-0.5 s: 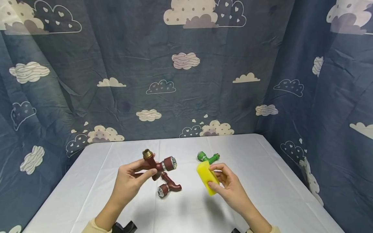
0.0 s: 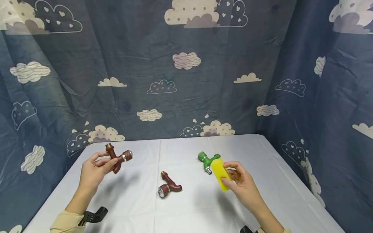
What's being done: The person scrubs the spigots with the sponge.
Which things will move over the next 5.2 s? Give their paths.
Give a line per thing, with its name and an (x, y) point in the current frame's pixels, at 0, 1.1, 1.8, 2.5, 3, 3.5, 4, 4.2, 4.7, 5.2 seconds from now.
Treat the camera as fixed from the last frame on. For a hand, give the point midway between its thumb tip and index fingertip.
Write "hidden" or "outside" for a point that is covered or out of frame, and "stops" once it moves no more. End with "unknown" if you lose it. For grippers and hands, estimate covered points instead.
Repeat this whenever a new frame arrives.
yellow sponge: (221, 174) (231, 169) (232, 168) (232, 168) (233, 168) (231, 169) (229, 171) (228, 171) (213, 176) (194, 183)
brown spigot: (118, 159) (107, 179) stops
brown spigot: (170, 185) (170, 185) (170, 185) (170, 185) (170, 185) (170, 185) (170, 186) (169, 184) (179, 181) (182, 183)
left hand: (122, 156) (109, 176) (107, 171) (149, 171) (165, 182) (172, 190) (173, 188) (174, 183) (181, 178) (190, 181)
right hand: (226, 171) (237, 163) (238, 161) (238, 162) (238, 162) (237, 164) (234, 165) (233, 165) (218, 172) (198, 187)

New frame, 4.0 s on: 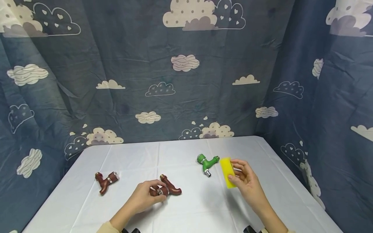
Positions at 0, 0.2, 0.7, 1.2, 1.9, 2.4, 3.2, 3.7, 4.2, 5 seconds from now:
yellow sponge: (228, 173) (227, 173) (212, 178) (193, 186) (197, 185) (202, 180) (196, 187) (191, 194) (198, 185) (209, 178)
brown spigot: (169, 188) (168, 187) (177, 183) (181, 185) (184, 195) (184, 196) (181, 193) (178, 186) (178, 196) (187, 192)
left hand: (172, 191) (173, 186) (179, 181) (189, 184) (186, 185) (184, 187) (184, 181) (183, 178) (181, 183) (183, 181)
right hand: (233, 167) (232, 167) (217, 175) (197, 190) (202, 190) (208, 183) (200, 192) (196, 199) (202, 187) (217, 173)

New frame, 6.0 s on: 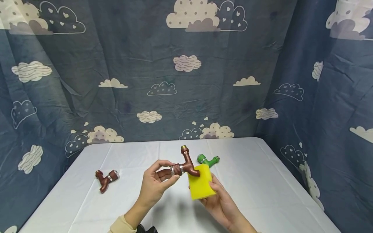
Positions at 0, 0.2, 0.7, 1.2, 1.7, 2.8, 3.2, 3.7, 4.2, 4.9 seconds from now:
yellow sponge: (201, 182) (201, 181) (201, 181) (197, 186) (198, 184) (192, 189) (192, 190) (201, 180) (206, 179) (198, 189)
brown spigot: (186, 166) (185, 166) (184, 168) (188, 177) (182, 190) (182, 179) (181, 178) (181, 194) (188, 191) (184, 171)
left hand: (182, 170) (181, 170) (186, 172) (191, 177) (186, 178) (186, 172) (185, 170) (184, 179) (184, 177) (179, 167)
right hand: (211, 175) (207, 177) (204, 183) (201, 190) (202, 188) (197, 194) (197, 195) (207, 180) (214, 173) (206, 179)

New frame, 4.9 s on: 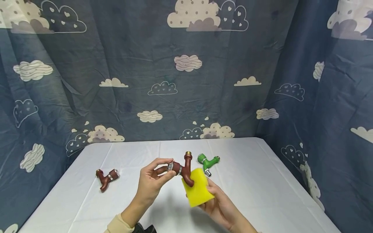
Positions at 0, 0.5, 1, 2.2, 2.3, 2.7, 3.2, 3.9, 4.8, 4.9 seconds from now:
yellow sponge: (198, 188) (193, 187) (191, 192) (194, 189) (194, 188) (198, 185) (197, 185) (200, 181) (204, 180) (203, 180)
brown spigot: (184, 171) (180, 169) (180, 173) (188, 178) (188, 177) (189, 176) (185, 183) stops
left hand: (180, 166) (180, 166) (181, 169) (195, 177) (196, 178) (198, 180) (195, 182) (194, 181) (192, 177) (193, 180)
right hand: (206, 179) (198, 186) (196, 194) (200, 192) (200, 191) (204, 188) (202, 188) (206, 185) (210, 175) (210, 175)

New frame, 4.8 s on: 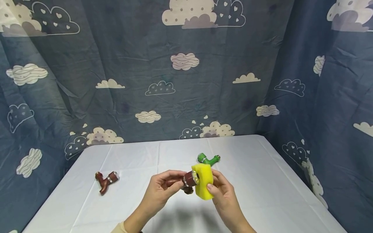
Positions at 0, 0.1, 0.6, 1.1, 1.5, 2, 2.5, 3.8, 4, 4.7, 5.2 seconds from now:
yellow sponge: (203, 181) (203, 181) (202, 183) (202, 187) (202, 189) (196, 193) (198, 188) (189, 199) (189, 200) (201, 186) (204, 183)
brown spigot: (186, 181) (186, 184) (184, 192) (183, 187) (181, 187) (178, 190) (177, 189) (175, 172) (169, 169) (179, 178) (186, 183)
left hand: (191, 179) (192, 181) (194, 192) (189, 183) (189, 182) (188, 189) (189, 184) (178, 169) (173, 164) (183, 168) (188, 176)
right hand: (210, 176) (209, 176) (209, 176) (208, 179) (207, 181) (199, 190) (201, 191) (194, 204) (194, 205) (207, 187) (209, 185)

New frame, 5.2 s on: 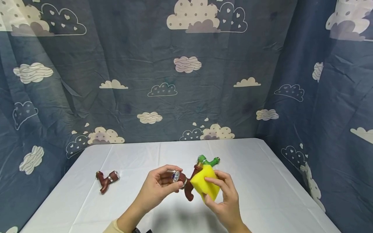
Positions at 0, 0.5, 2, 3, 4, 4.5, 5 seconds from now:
yellow sponge: (205, 183) (198, 191) (200, 190) (204, 181) (206, 179) (203, 191) (205, 200)
brown spigot: (187, 183) (178, 193) (185, 173) (185, 173) (189, 183) (201, 185) (182, 163)
left hand: (189, 176) (190, 196) (180, 170) (182, 170) (187, 179) (194, 183) (178, 164)
right hand: (210, 185) (201, 194) (205, 183) (208, 180) (209, 178) (207, 180) (211, 190)

